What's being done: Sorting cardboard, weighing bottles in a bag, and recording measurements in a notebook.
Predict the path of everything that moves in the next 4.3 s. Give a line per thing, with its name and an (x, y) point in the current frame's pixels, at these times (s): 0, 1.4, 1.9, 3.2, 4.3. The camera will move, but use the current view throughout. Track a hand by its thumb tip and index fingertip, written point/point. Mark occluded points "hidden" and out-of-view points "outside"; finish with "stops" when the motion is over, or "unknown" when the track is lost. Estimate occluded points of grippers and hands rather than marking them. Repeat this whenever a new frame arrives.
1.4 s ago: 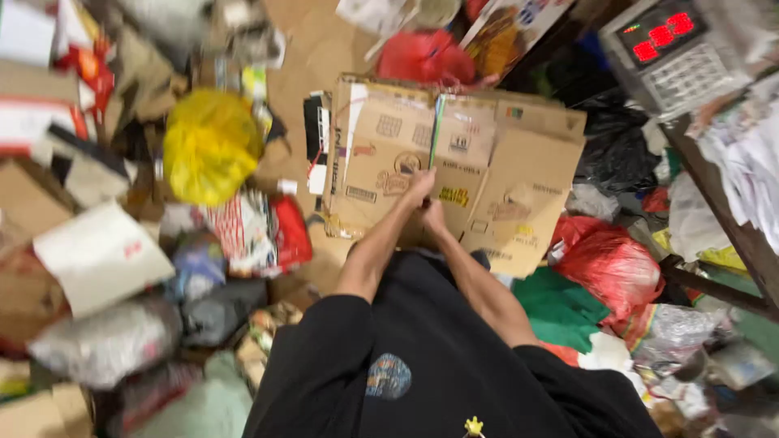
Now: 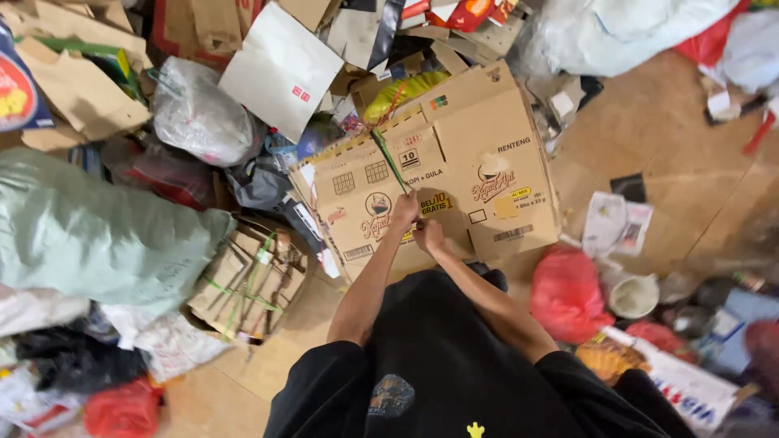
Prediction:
tied bundle of flattened Kapal Api cardboard boxes: (426, 180) (402, 154) (362, 169) outside outside
left hand: (414, 187)/(419, 205) (404, 160)/(410, 167) (353, 206)/(360, 212) (299, 17)/outside outside
right hand: (414, 231)/(413, 228) (424, 199)/(424, 200) (382, 226)/(381, 223) outside outside

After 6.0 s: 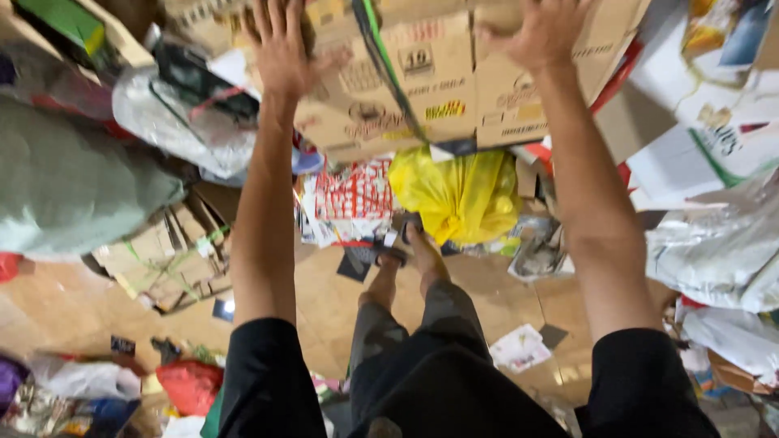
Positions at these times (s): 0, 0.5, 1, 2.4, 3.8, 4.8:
tied bundle of flattened Kapal Api cardboard boxes: (426, 67) (425, 97) (424, 128) hidden hidden hidden
stack of papers with red sticker sheet: (351, 201) (351, 201) (351, 201) (351, 201) (359, 209) (372, 218)

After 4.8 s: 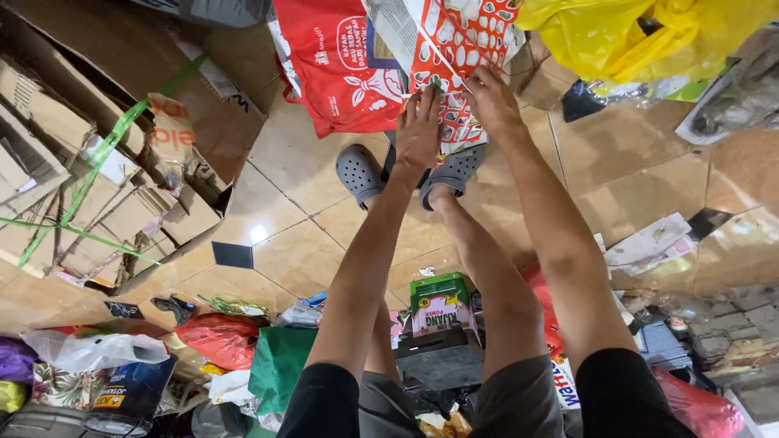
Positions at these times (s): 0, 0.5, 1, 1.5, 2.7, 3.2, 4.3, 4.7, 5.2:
stack of papers with red sticker sheet: (456, 55) (458, 59) (451, 83) (439, 113) (428, 134) (401, 150) (389, 161) (389, 160) (377, 169)
left hand: (440, 125)/(434, 90) (445, 122)/(437, 90) (427, 113)/(414, 98) (426, 104)/(426, 55) (445, 199)/(441, 181) (423, 206)/(418, 200) (341, 173)/(335, 180) (354, 165)/(346, 154) (341, 185)/(328, 172)
right hand: (464, 93)/(464, 82) (461, 99)/(463, 91) (449, 144)/(448, 139) (431, 154)/(430, 136) (438, 180)/(438, 162) (429, 176)/(433, 163) (404, 119)/(449, 106) (423, 134)/(447, 120) (417, 162)/(431, 133)

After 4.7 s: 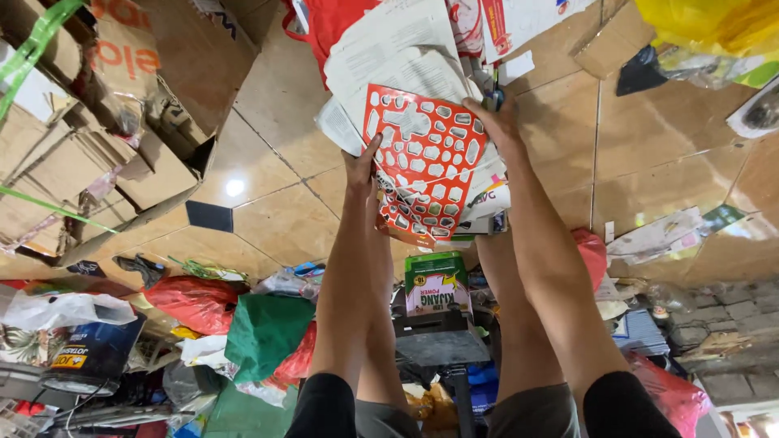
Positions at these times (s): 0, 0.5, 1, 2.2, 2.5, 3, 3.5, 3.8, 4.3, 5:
stack of papers with red sticker sheet: (416, 134) (408, 146) (392, 38) (450, 31) stops
left hand: (379, 139)/(368, 123) (368, 165)/(350, 146) (346, 128)/(360, 102) (530, 173)/(515, 151) (687, 227)/(691, 179) outside outside outside outside outside
right hand: (464, 106)/(491, 91) (461, 143)/(482, 108) outside (598, 207)/(618, 185) (749, 298)/outside outside outside outside outside outside

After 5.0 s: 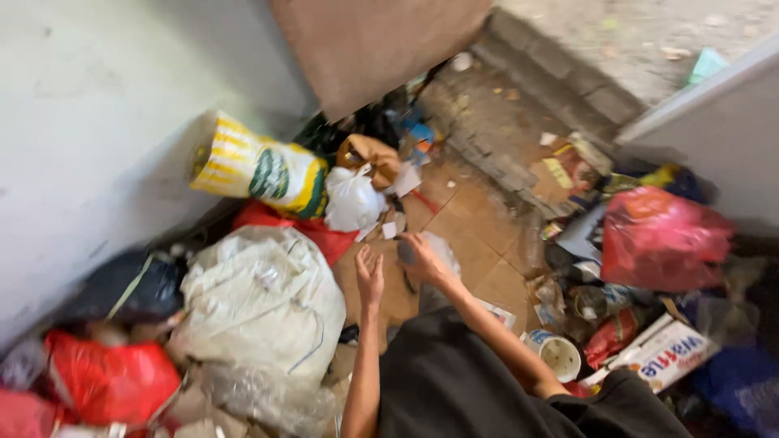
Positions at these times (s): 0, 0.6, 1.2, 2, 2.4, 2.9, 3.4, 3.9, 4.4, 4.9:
yellow and white sack of bottles: (259, 167) (259, 167) (247, 168) (276, 180) (287, 184) (308, 193) (306, 194) (317, 206) (301, 218) (284, 225)
left hand: (378, 257)/(365, 247) (269, 203)/(257, 199) (266, 170)/(256, 168) (313, 192)/(307, 188) (320, 206)/(316, 198) (274, 210)/(277, 218) (284, 222)/(287, 227) (292, 229)/(299, 236) (270, 241)/(275, 250) (227, 225)/(226, 241)
right hand: (400, 263)/(398, 235) (334, 182)/(329, 160) (283, 171)/(283, 156) (296, 160)/(283, 138) (303, 163)/(288, 141) (325, 156)/(323, 155) (314, 158)/(318, 161) (320, 176)/(327, 178) (310, 175)/(322, 188) (316, 191)/(313, 212)

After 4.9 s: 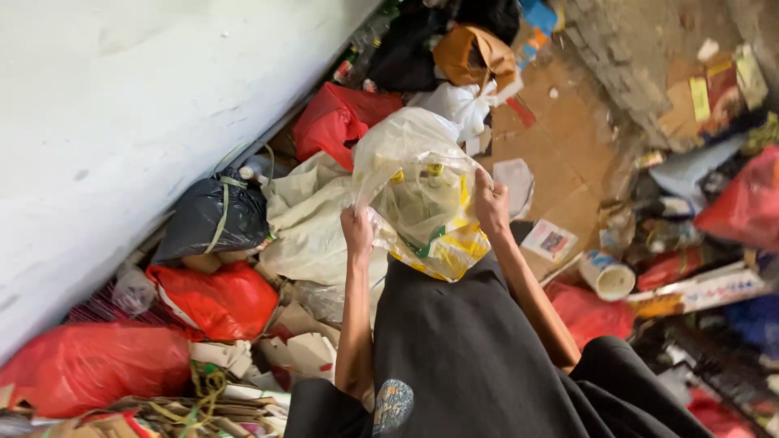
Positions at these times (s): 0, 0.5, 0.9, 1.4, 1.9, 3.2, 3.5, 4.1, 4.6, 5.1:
yellow and white sack of bottles: (421, 195) (500, 263) (571, 354) outside outside outside outside outside outside outside
left hand: (363, 200)/(366, 219) (448, 228)/(443, 246) (562, 310)/(559, 316) (641, 413)/(635, 413) outside outside outside outside outside outside
right hand: (481, 171)/(472, 194) (573, 278)/(546, 283) (614, 388)/(590, 385) outside outside outside outside outside outside outside

